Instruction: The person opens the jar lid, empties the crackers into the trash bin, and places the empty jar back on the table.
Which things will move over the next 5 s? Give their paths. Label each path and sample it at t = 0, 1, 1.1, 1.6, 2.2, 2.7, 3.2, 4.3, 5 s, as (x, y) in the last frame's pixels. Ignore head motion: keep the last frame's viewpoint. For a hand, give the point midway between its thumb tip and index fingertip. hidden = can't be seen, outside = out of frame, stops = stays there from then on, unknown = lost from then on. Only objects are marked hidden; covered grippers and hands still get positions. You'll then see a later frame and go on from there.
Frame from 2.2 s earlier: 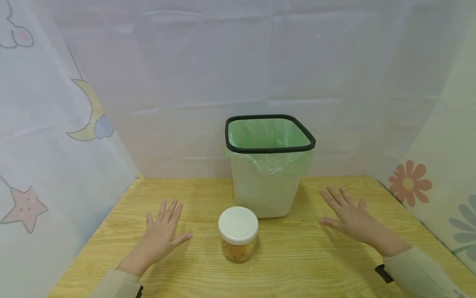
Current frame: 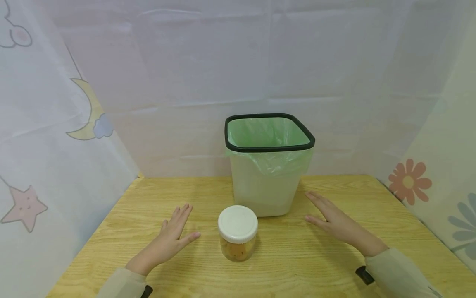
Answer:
right hand: (312, 206) (301, 208) (300, 208) (296, 209) (290, 215) (282, 220) (276, 224) (270, 233) (265, 234)

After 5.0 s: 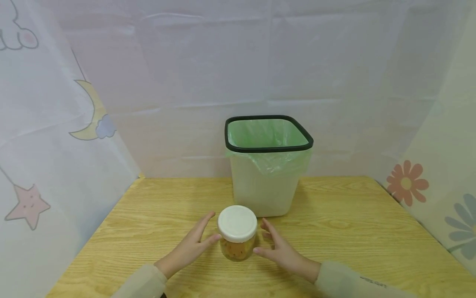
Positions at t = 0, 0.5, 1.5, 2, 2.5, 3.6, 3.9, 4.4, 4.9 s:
right hand: (264, 234) (260, 234) (252, 233) (251, 232) (250, 232) stops

